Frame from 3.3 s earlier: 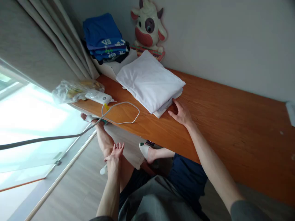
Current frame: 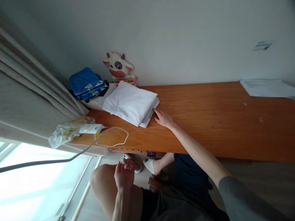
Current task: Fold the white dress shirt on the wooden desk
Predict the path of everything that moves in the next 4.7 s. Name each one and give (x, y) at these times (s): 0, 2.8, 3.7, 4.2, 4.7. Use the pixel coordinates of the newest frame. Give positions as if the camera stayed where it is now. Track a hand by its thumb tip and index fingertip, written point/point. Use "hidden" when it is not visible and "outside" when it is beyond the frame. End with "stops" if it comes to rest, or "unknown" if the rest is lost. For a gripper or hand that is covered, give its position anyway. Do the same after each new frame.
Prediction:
white dress shirt: (131, 103) hidden (184, 113) (186, 113) (189, 117)
left hand: (122, 160)/(125, 165) (163, 105)/(164, 100) (138, 121)/(141, 116) (174, 91)/(172, 93) (171, 127)/(175, 127)

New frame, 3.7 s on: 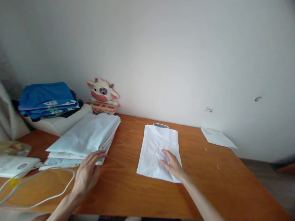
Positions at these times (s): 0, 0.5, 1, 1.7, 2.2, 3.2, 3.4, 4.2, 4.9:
white dress shirt: (159, 153) (161, 154) (163, 162) (160, 167) (159, 179) (156, 178) (156, 176) (154, 181) (150, 177)
left hand: (103, 162)/(110, 155) (152, 129)/(150, 130) (143, 177)/(147, 175) (150, 161)/(149, 161) (128, 179)/(130, 174) outside/(119, 213) (111, 217)/(121, 204) (120, 192)/(129, 185) (116, 177)/(121, 167)
right hand: (163, 159)/(164, 150) (177, 135)/(179, 135) (188, 186)/(183, 186) (170, 166)/(170, 166) (200, 188)/(199, 183) (148, 176)/(141, 165) (130, 218)/(137, 176) (168, 169)/(162, 152) (153, 150)/(153, 152)

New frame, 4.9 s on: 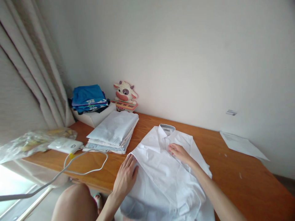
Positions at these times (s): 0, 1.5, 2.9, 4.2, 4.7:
white dress shirt: (166, 172) (169, 174) (168, 177) (168, 184) (168, 185)
left hand: (136, 167)/(140, 159) (150, 171)/(159, 165) (173, 179)/(173, 163) (175, 183)/(174, 163) (176, 184)/(173, 163)
right hand: (169, 148)/(168, 150) (216, 218)/(208, 205) (250, 188)/(246, 183) unknown

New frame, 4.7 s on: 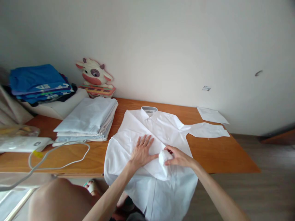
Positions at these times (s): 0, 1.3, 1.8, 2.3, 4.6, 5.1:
white dress shirt: (150, 157) (151, 149) (151, 149) (150, 150) hidden hidden

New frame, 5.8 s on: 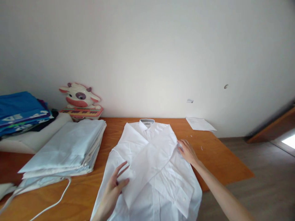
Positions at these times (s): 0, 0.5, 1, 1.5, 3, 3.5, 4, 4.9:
white dress shirt: (150, 169) (152, 173) (151, 173) (152, 173) (150, 170) (149, 176) (147, 175) (149, 178)
left hand: (128, 176)/(127, 162) (120, 187)/(122, 176) (122, 179)/(120, 169) (126, 179)/(122, 170) (168, 205)/(176, 182) (131, 175)/(131, 181) (106, 204)/(104, 206) outside
right hand: (182, 147)/(178, 143) (182, 153)/(180, 150) (178, 144)/(177, 140) (169, 151)/(170, 142) unknown

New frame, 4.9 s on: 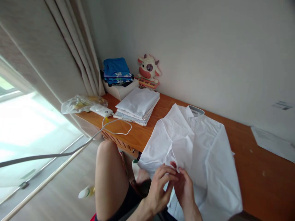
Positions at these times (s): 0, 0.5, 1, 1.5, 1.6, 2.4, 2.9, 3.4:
white dress shirt: (193, 157) (195, 163) (195, 164) (196, 163) (196, 162) (192, 156) (191, 156) (194, 158)
left hand: (171, 180)/(177, 178) (165, 175)/(167, 169) (164, 174)/(164, 177) (167, 172)/(167, 169) (165, 171)/(163, 165) (169, 163)/(170, 160) (171, 163)/(171, 166) (158, 165)/(160, 166)
right hand: (181, 167)/(174, 163) (182, 170)/(180, 173) (180, 169)/(178, 169) (179, 169)/(183, 164) (180, 169)/(183, 164) (181, 173)/(181, 166) (187, 175)/(183, 190) (189, 160)/(187, 157)

